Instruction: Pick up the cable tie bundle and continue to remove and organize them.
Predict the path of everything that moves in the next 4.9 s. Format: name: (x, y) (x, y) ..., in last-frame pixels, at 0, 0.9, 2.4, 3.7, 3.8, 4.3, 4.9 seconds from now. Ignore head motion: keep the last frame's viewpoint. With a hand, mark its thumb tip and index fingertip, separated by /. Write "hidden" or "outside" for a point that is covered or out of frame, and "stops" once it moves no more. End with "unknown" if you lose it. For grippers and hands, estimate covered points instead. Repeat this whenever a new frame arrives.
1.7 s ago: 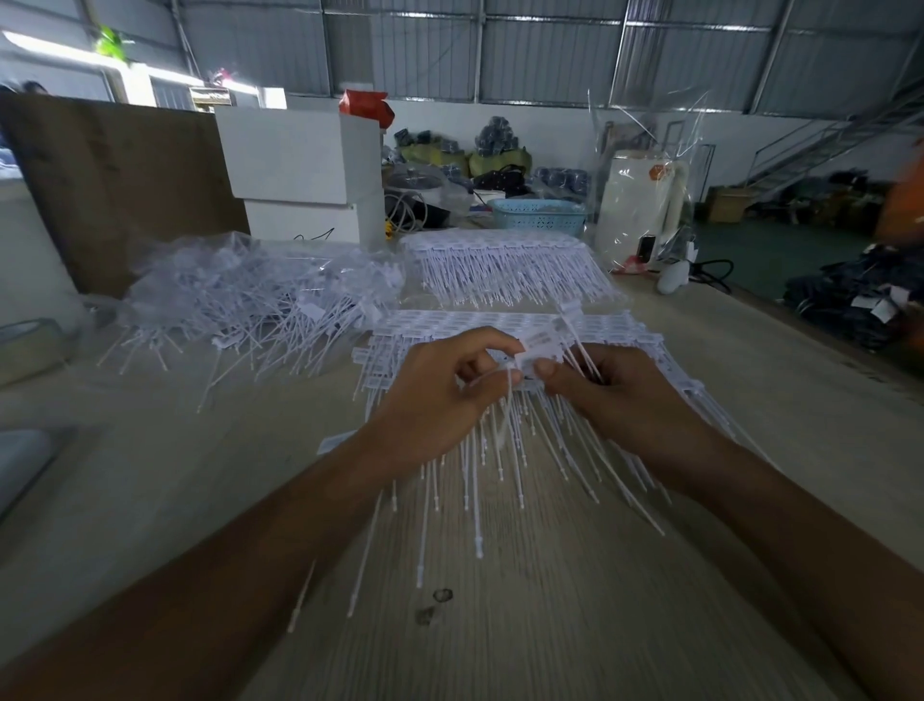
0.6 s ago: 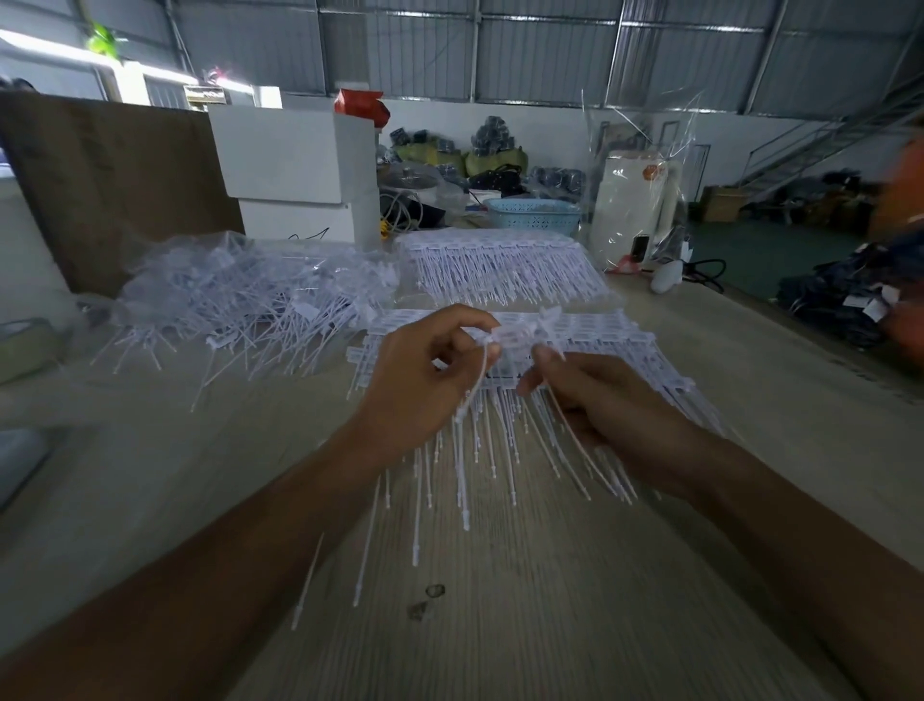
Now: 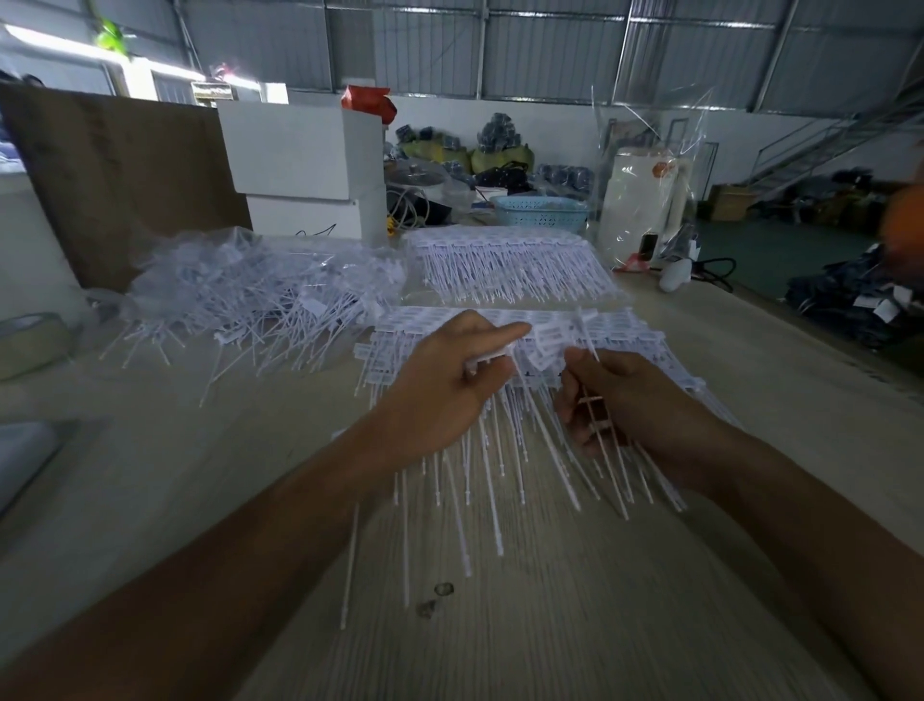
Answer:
bundle of white cable ties: (599, 387) (584, 384) (593, 372) (598, 371) (594, 369) (583, 372) (582, 367)
left hand: (507, 359)/(528, 320) (512, 366)/(534, 332) (500, 350)/(507, 333) (507, 371)/(508, 348) (511, 376)/(512, 354) (505, 379)/(539, 343) (503, 369)/(506, 360)
right hand: (564, 348)/(570, 398) (538, 360)/(542, 392) (563, 331)/(535, 373) (568, 340)/(547, 360) (566, 338)/(541, 355) (545, 349)/(541, 387) (545, 358)/(536, 392)

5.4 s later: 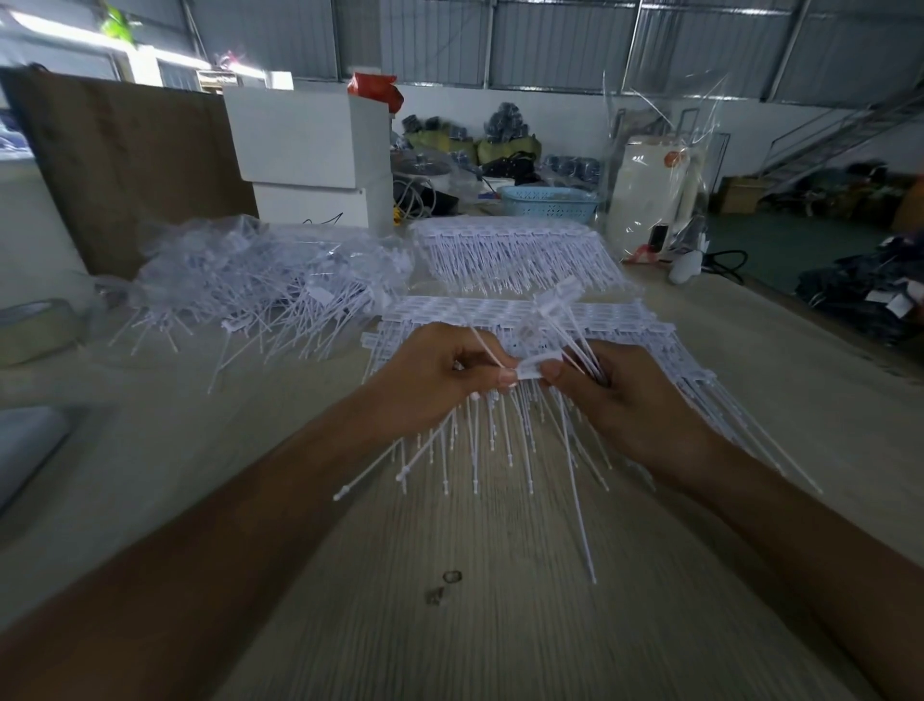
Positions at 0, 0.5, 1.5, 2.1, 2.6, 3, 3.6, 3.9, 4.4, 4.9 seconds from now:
strip of joined white cable ties: (505, 384) (512, 377) (502, 369) (514, 383) (517, 373) (517, 373) (526, 368) (518, 359) (512, 351) (488, 337)
bundle of white cable ties: (583, 353) (588, 346) (589, 340) (585, 354) (595, 347) (595, 343) (596, 340) (585, 345) (582, 352) (611, 341)
left hand: (507, 375)/(515, 377) (521, 360)/(533, 356) (505, 353)/(517, 310) (538, 374)/(532, 346) (524, 359)/(528, 337) (517, 359)/(516, 366) (528, 360)/(532, 352) (508, 337)/(511, 335) (510, 326)/(513, 327) (507, 335)/(521, 319)
right hand: (544, 362)/(540, 385) (552, 350)/(550, 378) (568, 341)/(556, 371) (542, 353)/(556, 388) (557, 343)/(559, 381) (554, 343)/(559, 383) (551, 340)/(569, 384) (547, 351)/(564, 391) (535, 377)/(539, 390) (582, 330)/(587, 359)

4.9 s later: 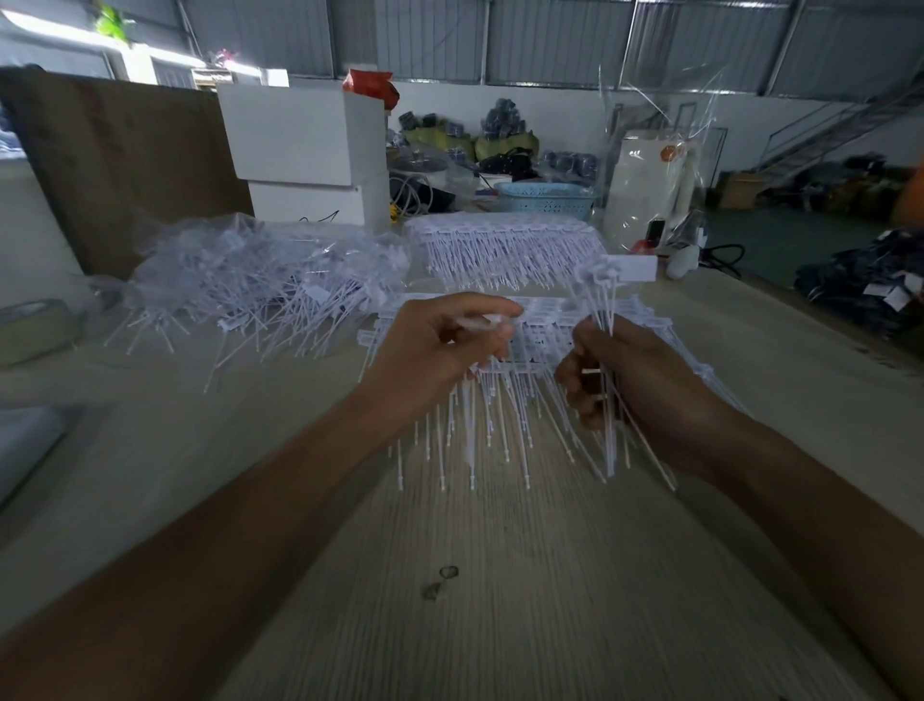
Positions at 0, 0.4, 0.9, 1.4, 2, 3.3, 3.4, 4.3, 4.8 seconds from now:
strip of joined white cable ties: (484, 332) (516, 369) (520, 364) (526, 357) (522, 347) (520, 350) (516, 347) hidden hidden
bundle of white cable ties: (606, 335) (576, 343) (588, 338) (606, 328) (604, 324) (565, 330) (560, 330) (528, 366) (490, 352)
left hand: (502, 330)/(516, 315) (518, 372)/(536, 349) (530, 374)/(527, 342) (514, 349)/(519, 337) (504, 332)/(521, 353) (517, 333)/(522, 321) (509, 331)/(514, 312) (528, 331)/(517, 345) (465, 276)/(476, 292)
right hand: (577, 324)/(582, 354) (546, 348)/(550, 375) (553, 343)/(560, 374) (561, 333)/(559, 368) (565, 324)/(561, 362) (546, 337)/(538, 367) (537, 343)/(523, 356) (517, 381)/(517, 385) (530, 370)/(534, 391)

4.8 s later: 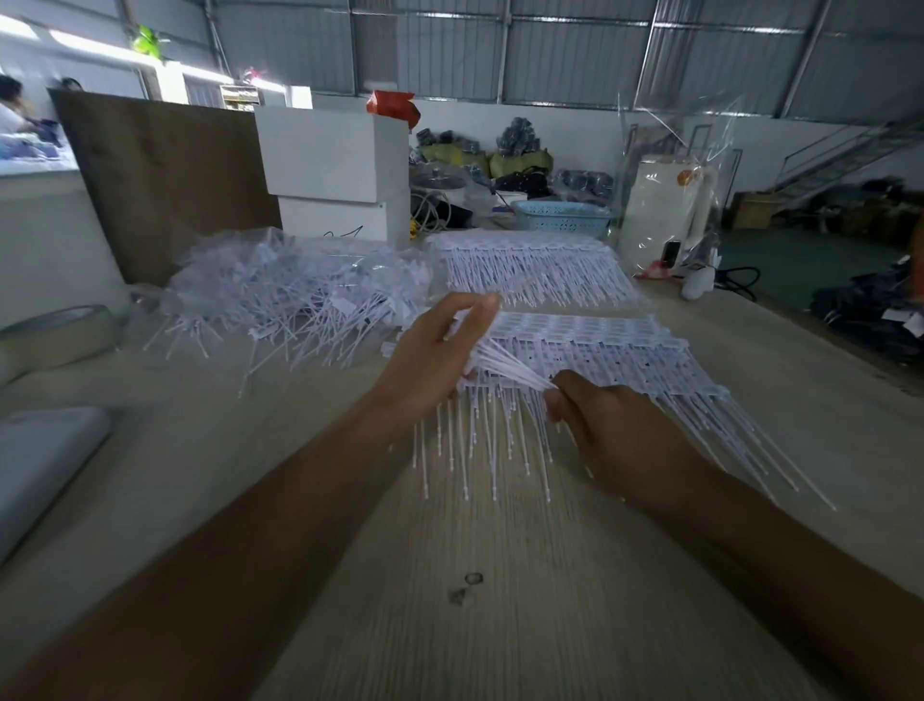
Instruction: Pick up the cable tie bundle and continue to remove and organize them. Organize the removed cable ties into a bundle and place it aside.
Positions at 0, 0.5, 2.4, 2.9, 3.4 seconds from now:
clear plastic bag of cable ties: (296, 292) (296, 292) (247, 257) stops
left hand: (491, 296)/(500, 311) (300, 325)/(256, 267) (232, 267)/(211, 242) (216, 282)/(206, 266) (227, 287)/(197, 258)
right hand: (551, 388)/(553, 408) (537, 401)/(544, 422) unknown

